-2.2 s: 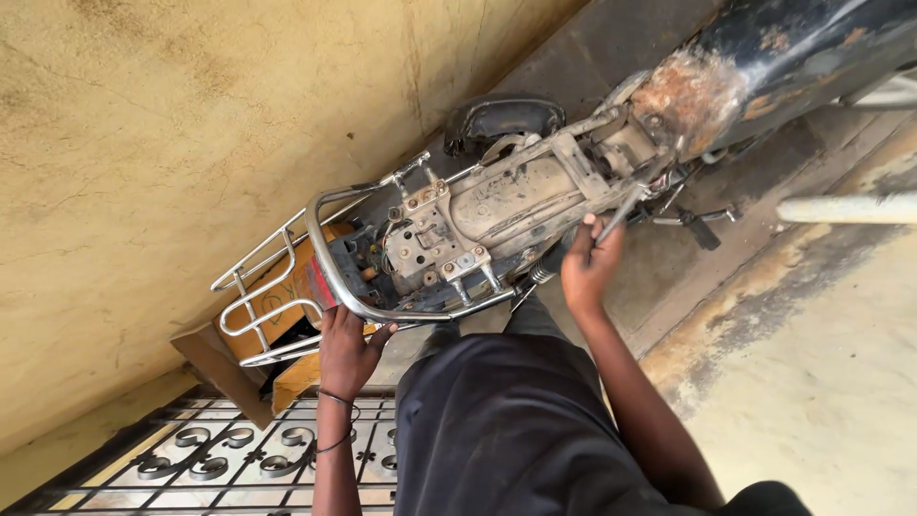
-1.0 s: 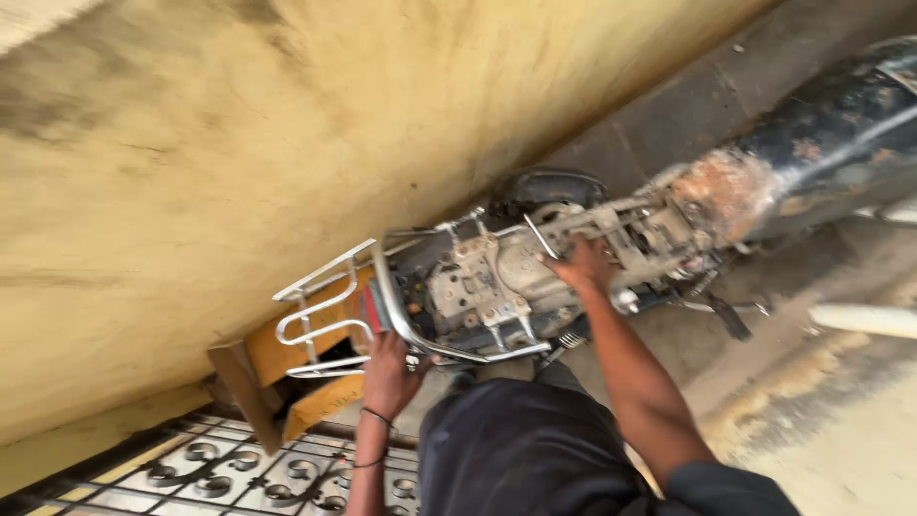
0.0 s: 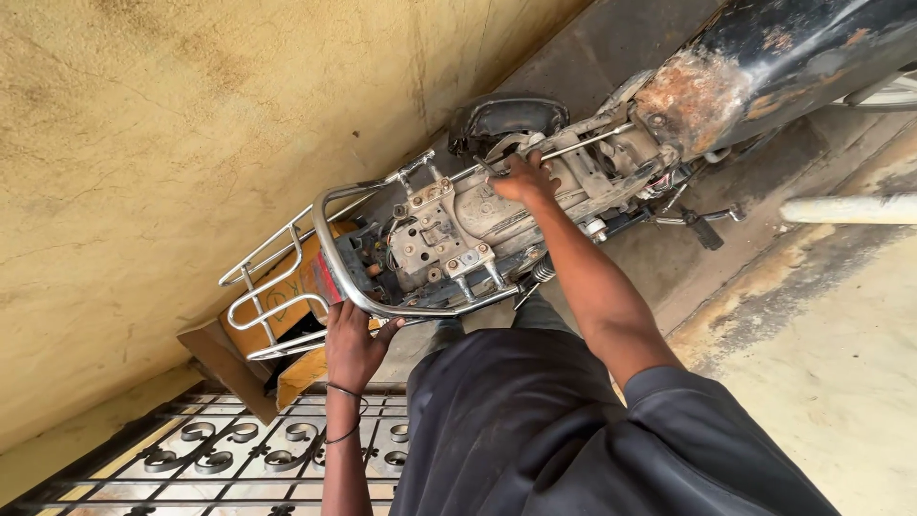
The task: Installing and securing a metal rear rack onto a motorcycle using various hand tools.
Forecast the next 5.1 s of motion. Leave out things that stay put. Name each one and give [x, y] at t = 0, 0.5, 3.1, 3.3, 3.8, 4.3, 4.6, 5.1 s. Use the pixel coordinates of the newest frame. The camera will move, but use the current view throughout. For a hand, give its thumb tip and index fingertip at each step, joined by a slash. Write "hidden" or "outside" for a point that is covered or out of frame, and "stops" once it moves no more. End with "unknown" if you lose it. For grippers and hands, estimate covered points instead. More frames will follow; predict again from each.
silver T-handle socket wrench: [553, 153] [561, 185] [584, 186] stops
red T-handle socket wrench: hidden hidden hidden [515, 9] [437, 72] [446, 74] [426, 86] [435, 71]
left hand: [406, 323]/[377, 306] [409, 322]/[378, 301] [431, 133]/[342, 49] [490, 138]/[471, 76] [445, 140]/[444, 126] [454, 135]/[458, 127] [459, 103]/[457, 88] [449, 97]/[444, 84]
right hand: [488, 185]/[508, 161] [523, 214]/[526, 198] unknown

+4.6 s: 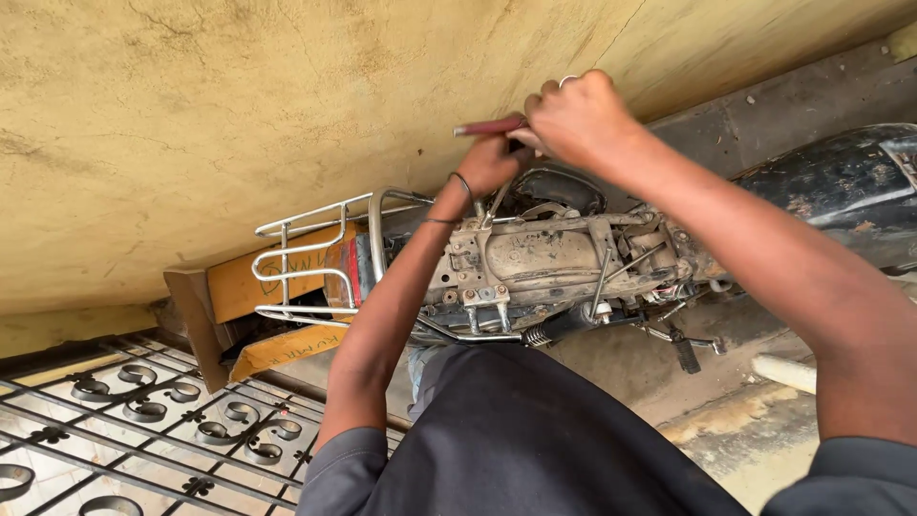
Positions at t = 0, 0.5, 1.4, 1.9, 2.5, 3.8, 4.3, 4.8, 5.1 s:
red T-handle socket wrench: [516, 132] [529, 123] [498, 118] [508, 104] [535, 109] [528, 128] [526, 117] [516, 129] [533, 124]
left hand: [534, 157]/[536, 144] [529, 149]/[528, 137] [489, 74]/[511, 73] [479, 85]/[521, 108] [529, 135]/[536, 105] [524, 140]/[536, 122] [526, 139]/[532, 120] [526, 133]/[535, 105] [531, 152]/[533, 138]
right hand: [522, 151]/[559, 126] [526, 101]/[535, 86] [539, 115]/[511, 83] [496, 101]/[534, 98] [557, 101]/[532, 87] [545, 103]/[559, 101] [540, 98]/[564, 112] [538, 133]/[538, 147] [530, 100]/[496, 97]

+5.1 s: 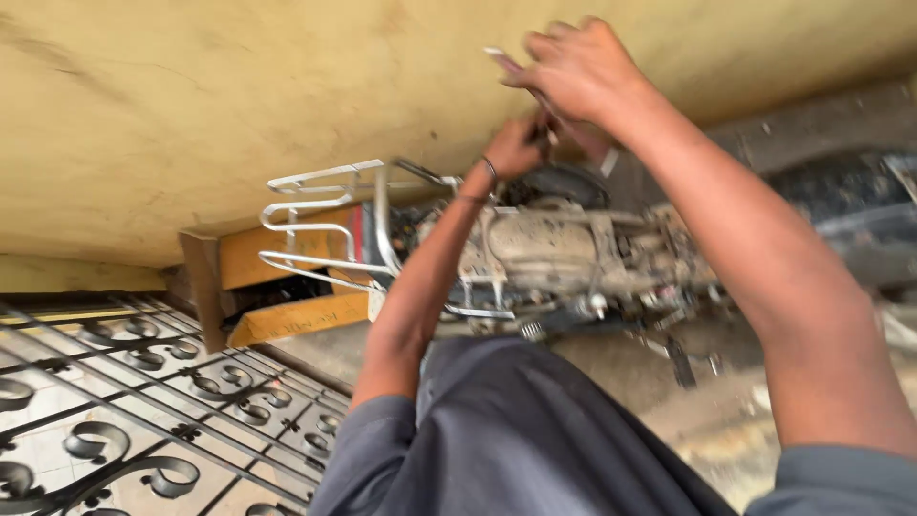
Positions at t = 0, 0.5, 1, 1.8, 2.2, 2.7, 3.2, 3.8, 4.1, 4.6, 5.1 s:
red T-handle socket wrench: [552, 115] [503, 140] [539, 117] [550, 118] [556, 126] [555, 117] [561, 131] [543, 133] [549, 112] [530, 97] [558, 113]
left hand: [549, 146]/[552, 132] [546, 136]/[544, 114] [550, 131]/[553, 124] [575, 149]/[573, 145] [561, 138]/[555, 147] [570, 142]/[559, 155] [568, 154]/[564, 162] [568, 152]/[573, 148] [556, 143]/[555, 149] [558, 136]/[566, 131] [561, 139]/[562, 144]
right hand: [549, 87]/[517, 83] [530, 146]/[491, 143] [588, 140]/[549, 138] [551, 95]/[527, 88] [594, 145]/[591, 139] [602, 113]/[583, 109] [538, 93]/[535, 92] [517, 105]/[532, 107] [586, 101]/[611, 116] [513, 109]/[522, 98] [556, 101]/[566, 82]

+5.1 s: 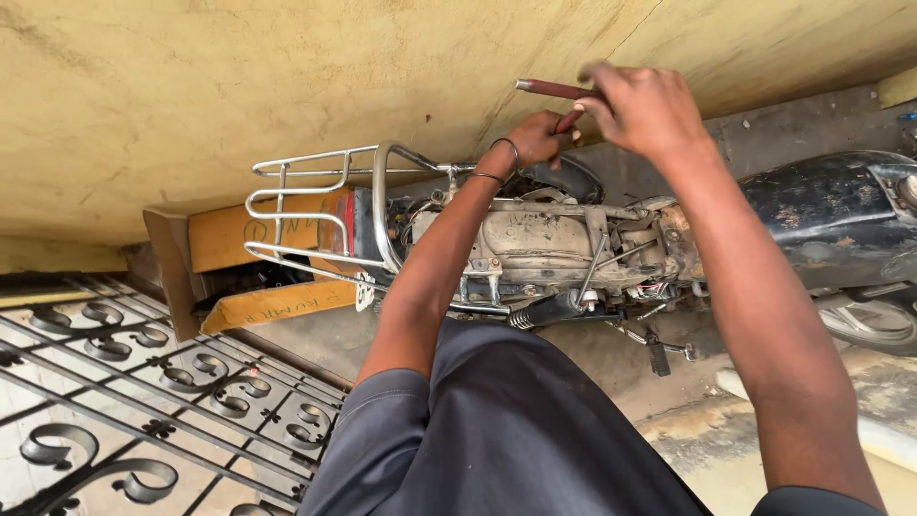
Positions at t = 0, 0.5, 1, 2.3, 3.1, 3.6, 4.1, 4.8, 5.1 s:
red T-handle socket wrench: [575, 113] [571, 102] [544, 115] [564, 87] [574, 70] [583, 92] stops
left hand: [571, 139]/[571, 144] [566, 132]/[571, 142] [553, 163]/[559, 155] [582, 110]/[544, 63] [594, 36]/[536, 14] [567, 97]/[573, 75] [580, 74]/[590, 60] [565, 109]/[604, 63] [571, 108]/[606, 66]
right hand: [580, 103]/[591, 82] [578, 85]/[593, 47] [562, 150]/[532, 117] [582, 123]/[582, 95] [587, 113]/[581, 116] [564, 120]/[571, 123] [558, 116]/[569, 111] [564, 109]/[565, 105] [564, 104]/[564, 102]

